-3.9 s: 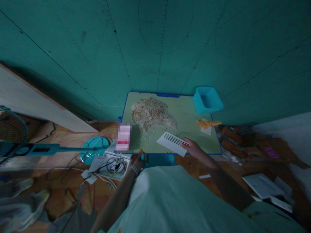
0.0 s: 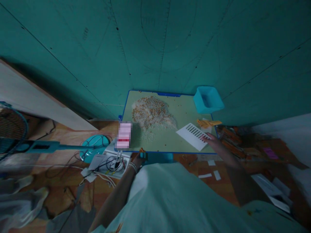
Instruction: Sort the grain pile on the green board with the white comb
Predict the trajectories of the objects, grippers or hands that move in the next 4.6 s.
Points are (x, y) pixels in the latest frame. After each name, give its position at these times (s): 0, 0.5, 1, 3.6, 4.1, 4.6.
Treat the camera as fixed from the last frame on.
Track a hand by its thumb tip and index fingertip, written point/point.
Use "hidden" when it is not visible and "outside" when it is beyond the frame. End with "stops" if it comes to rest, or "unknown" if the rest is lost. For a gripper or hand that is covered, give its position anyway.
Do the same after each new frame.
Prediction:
white slotted comb: (193, 137) (177, 141) (173, 139) (171, 129) (168, 126) (161, 129)
right hand: (201, 138)/(201, 136) (184, 140)/(184, 139) (181, 139)/(181, 138) (178, 131)/(177, 131) (176, 128)/(174, 126) (171, 130)/(168, 130)

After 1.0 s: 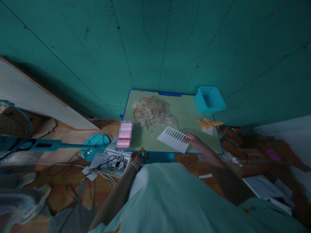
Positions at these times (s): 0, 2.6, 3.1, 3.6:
white slotted comb: (174, 139) (172, 129) (168, 126) (162, 129)
right hand: (182, 139)/(182, 138) (179, 131)/(178, 131) (177, 128)/(175, 126) (172, 130)/(169, 130)

